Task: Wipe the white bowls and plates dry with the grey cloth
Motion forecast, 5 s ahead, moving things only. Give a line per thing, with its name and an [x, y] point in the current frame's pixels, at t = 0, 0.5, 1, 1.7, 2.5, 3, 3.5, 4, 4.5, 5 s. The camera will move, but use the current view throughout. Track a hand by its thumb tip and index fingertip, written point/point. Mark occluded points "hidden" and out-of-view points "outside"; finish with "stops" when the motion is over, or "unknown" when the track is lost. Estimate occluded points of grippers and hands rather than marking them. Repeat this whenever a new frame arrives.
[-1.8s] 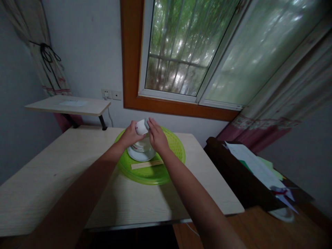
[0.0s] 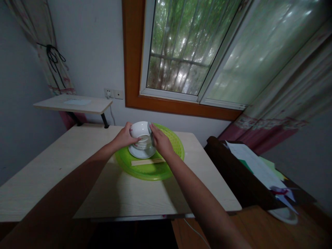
grey cloth: [151, 131] [146, 128] [153, 139] [146, 130] [144, 130] [144, 130] [152, 139] [145, 128] [152, 134] [152, 133]
right hand: [153, 136]/[148, 125] [148, 140]/[141, 130] [153, 136]/[151, 128] [151, 137]/[146, 127] [149, 138]/[144, 127] [150, 137]/[144, 127] [154, 136]/[150, 125] [146, 139]/[139, 130] [144, 141]/[152, 123] [146, 139]/[151, 124]

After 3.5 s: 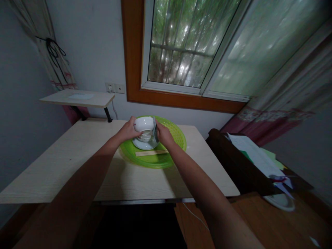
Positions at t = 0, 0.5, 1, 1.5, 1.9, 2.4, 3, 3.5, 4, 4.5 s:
grey cloth: [155, 131] [148, 120] [155, 126] [155, 125] [151, 124] [154, 124] [148, 120] [155, 128] [148, 119] [152, 124]
right hand: [156, 128]/[153, 118] [149, 131]/[142, 123] [148, 133]/[154, 116] [149, 131]/[153, 116] [151, 132]/[151, 117] [154, 129]/[153, 117] [148, 133]/[140, 126] [157, 128]/[153, 118] [148, 133]/[141, 125] [156, 129]/[151, 118]

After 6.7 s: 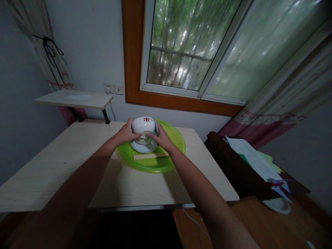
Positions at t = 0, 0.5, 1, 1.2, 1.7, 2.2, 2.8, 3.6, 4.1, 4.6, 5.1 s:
grey cloth: [157, 128] [157, 128] [152, 126] [146, 124] [152, 125] [146, 126] [154, 126] [157, 128] [152, 126] [142, 126] [154, 127]
right hand: [149, 134]/[153, 120] [148, 135]/[154, 121] [148, 135]/[151, 119] [148, 136]/[143, 124] [153, 130]/[150, 119] [150, 134]/[145, 122] [156, 130]/[151, 120] [149, 134]/[154, 120] [148, 134]/[152, 119] [148, 137]/[139, 126] [155, 133]/[153, 119]

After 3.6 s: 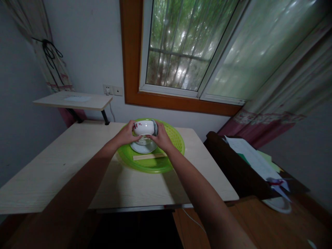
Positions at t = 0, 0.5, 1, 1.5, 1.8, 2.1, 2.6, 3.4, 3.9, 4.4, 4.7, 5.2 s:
grey cloth: [156, 129] [151, 126] [141, 127] [153, 128] [143, 126] [149, 126] [155, 129] [153, 128] [149, 126] [146, 127] [144, 128] [150, 126]
right hand: [148, 135]/[153, 121] [147, 135]/[151, 119] [147, 137]/[138, 127] [154, 133]/[152, 120] [148, 136]/[140, 126] [153, 134]/[149, 121] [147, 136]/[152, 121] [146, 135]/[151, 121] [150, 131]/[148, 121] [149, 133]/[144, 126] [148, 136]/[142, 128] [152, 131]/[149, 122]

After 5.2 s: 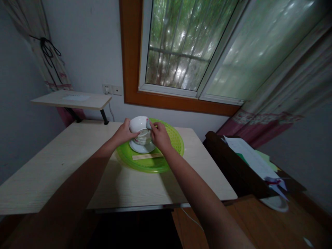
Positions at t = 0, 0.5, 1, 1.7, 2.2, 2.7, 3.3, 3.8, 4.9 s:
right hand: [152, 130]/[148, 122] [145, 136]/[139, 126] [152, 130]/[148, 120] [146, 137]/[145, 122] [151, 130]/[151, 121] [144, 138]/[140, 126] [147, 133]/[150, 119] [145, 135]/[152, 121] [153, 128]/[152, 121]

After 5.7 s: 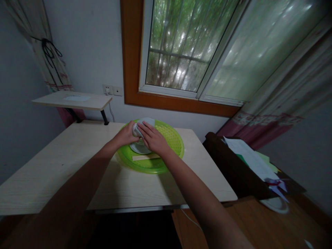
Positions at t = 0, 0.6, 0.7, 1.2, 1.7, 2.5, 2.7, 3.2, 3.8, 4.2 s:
white bowl with red and black print: [139, 129] [140, 126] [139, 126] [139, 126] [138, 127] [137, 123] [138, 123] [138, 128] [142, 128] [143, 129]
grey cloth: [146, 123] [151, 127] [147, 127] [146, 126] [144, 126] [144, 141] [147, 133] [148, 123] [154, 129] [152, 129]
left hand: [139, 138]/[137, 128] [139, 135]/[134, 125] [139, 136]/[134, 126] [139, 136]/[134, 126] [139, 136]/[134, 126] [137, 131]/[129, 123] [138, 133]/[130, 124] [140, 137]/[135, 127] [140, 137]/[135, 127] [139, 138]/[138, 125]
right hand: [143, 138]/[137, 128] [150, 132]/[148, 121] [148, 134]/[145, 122] [148, 134]/[145, 122] [147, 135]/[143, 123] [145, 136]/[148, 122] [146, 136]/[148, 121] [143, 140]/[142, 124] [146, 136]/[151, 122] [147, 136]/[149, 122]

